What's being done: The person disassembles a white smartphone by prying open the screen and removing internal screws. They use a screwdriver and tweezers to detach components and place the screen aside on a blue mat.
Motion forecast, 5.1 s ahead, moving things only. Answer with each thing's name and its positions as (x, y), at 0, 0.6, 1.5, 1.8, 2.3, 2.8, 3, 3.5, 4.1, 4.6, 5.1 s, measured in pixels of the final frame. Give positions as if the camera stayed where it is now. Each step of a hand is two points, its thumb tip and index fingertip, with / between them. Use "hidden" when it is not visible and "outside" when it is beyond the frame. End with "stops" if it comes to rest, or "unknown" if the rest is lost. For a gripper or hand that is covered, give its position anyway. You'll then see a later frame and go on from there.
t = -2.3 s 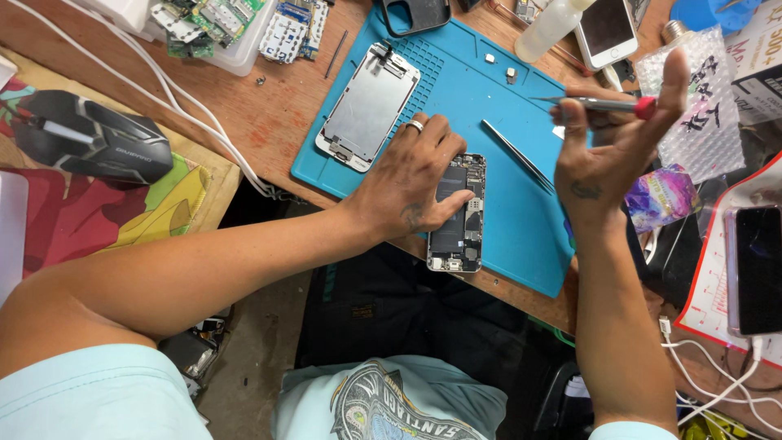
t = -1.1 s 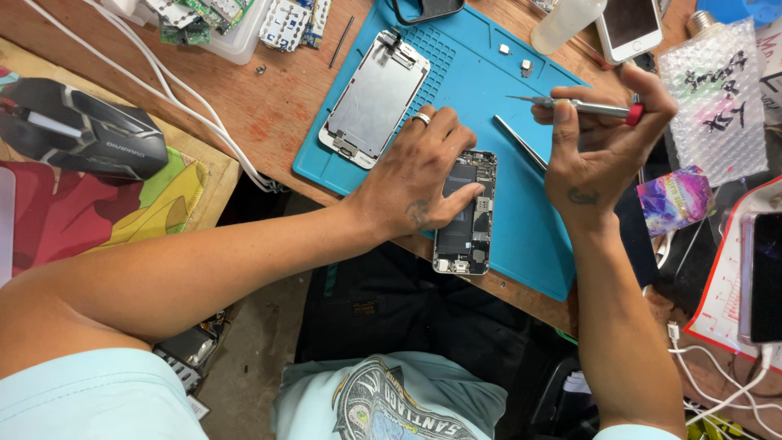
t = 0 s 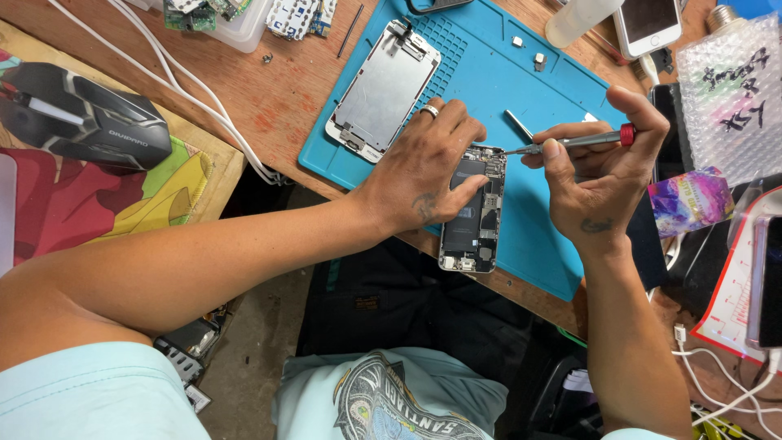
silver precision screwdriver with red cap: (577, 142) (574, 141) (569, 149) (568, 149) (568, 148) (576, 148) (578, 149) (580, 147) (591, 146) stops
left hand: (482, 187)/(475, 144) (481, 186)/(475, 142) (479, 185)/(472, 144) (479, 185)/(472, 144) (479, 184)/(473, 145) (480, 168)/(478, 150) (484, 170)/(478, 158) (486, 165)/(474, 162) (487, 159)/(477, 158) stops
right hand: (549, 139)/(609, 108) (548, 139)/(605, 109) (543, 145)/(600, 114) (542, 145)/(599, 114) (539, 144)/(598, 114) (551, 145)/(611, 115) (552, 146)/(613, 115) (555, 145)/(619, 115) (564, 144)/(633, 116) (565, 148)/(639, 122) (563, 148)/(633, 122)

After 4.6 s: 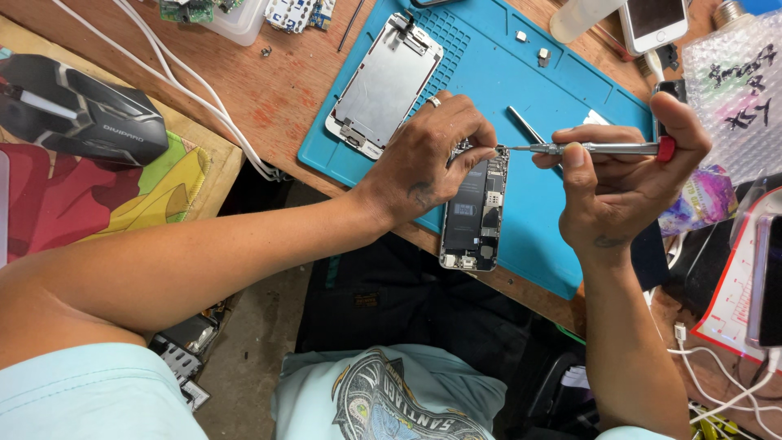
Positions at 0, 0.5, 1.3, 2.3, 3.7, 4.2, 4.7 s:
silver precision screwdriver with red cap: (599, 148) (597, 147) (595, 148) (582, 145) (573, 146) stops
left hand: (494, 156)/(483, 151) (494, 158)/(484, 151) (494, 158)/(483, 152) (475, 157)/(475, 142) stops
right hand: (573, 145)/(651, 120) (571, 145)/(644, 119) (569, 145)/(642, 120) (552, 138)/(614, 112) (544, 141)/(606, 114) stops

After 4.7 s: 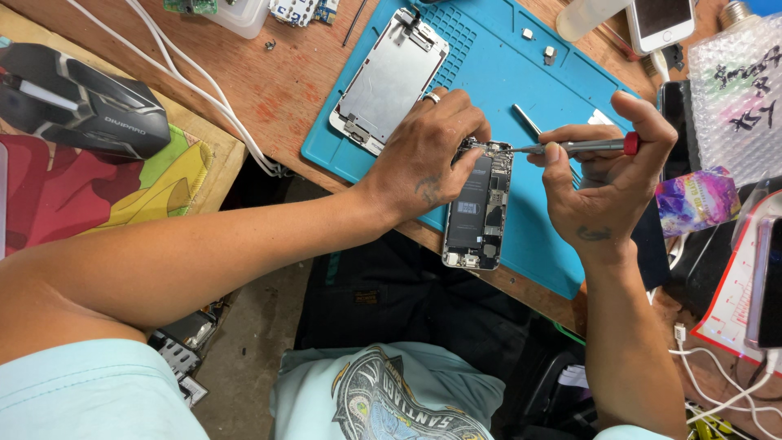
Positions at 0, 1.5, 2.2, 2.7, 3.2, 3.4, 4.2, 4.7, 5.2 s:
silver precision screwdriver with red cap: (579, 145) (557, 148) (640, 139) (607, 151) (617, 145) (614, 146) (555, 161) (547, 160) (546, 169)
opened smartphone body with exposed battery: (478, 205) (476, 205) (477, 216) (477, 216) (483, 207) (483, 178) (477, 138) stops
left hand: (478, 155)/(477, 143) (477, 153)/(476, 144) (505, 182)/(540, 184) unknown
right hand: (552, 142)/(613, 114) (525, 147)/(570, 127) (601, 150)/(706, 102) (573, 151)/(680, 104) (581, 155)/(704, 105) (572, 157)/(692, 106) (524, 163)/(593, 118) (511, 156)/(574, 114) (519, 172)/(556, 133)

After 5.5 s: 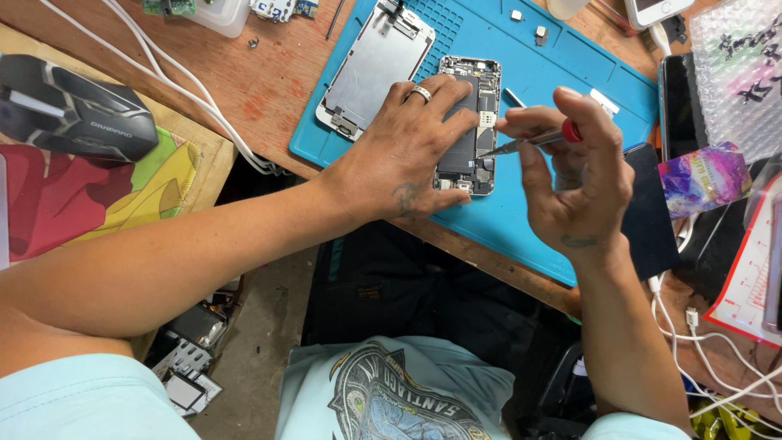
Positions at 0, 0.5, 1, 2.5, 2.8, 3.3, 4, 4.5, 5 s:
silver precision screwdriver with red cap: (530, 142) (522, 151) (527, 143) (721, 103) (717, 97) (689, 105) (510, 160) (521, 164) (526, 149)
opened smartphone body with exposed battery: (467, 127) (467, 130) (466, 125) (482, 144) (482, 144) (482, 144) (472, 127) stops
left hand: (461, 207)/(470, 121) (461, 207)/(470, 123) (463, 209)/(476, 134) (554, 72)/(549, 71) (571, 47)/(574, 53) (522, 65)/(537, 62) (456, 168)/(472, 142) stops
right hand: (516, 151)/(554, 102) (503, 164)/(547, 110) (520, 144)/(565, 98) (734, 83)/outside (728, 71)/outside (688, 93)/(723, 52) (496, 168)/(497, 150) (481, 168)/(491, 149) (482, 165)/(496, 149)

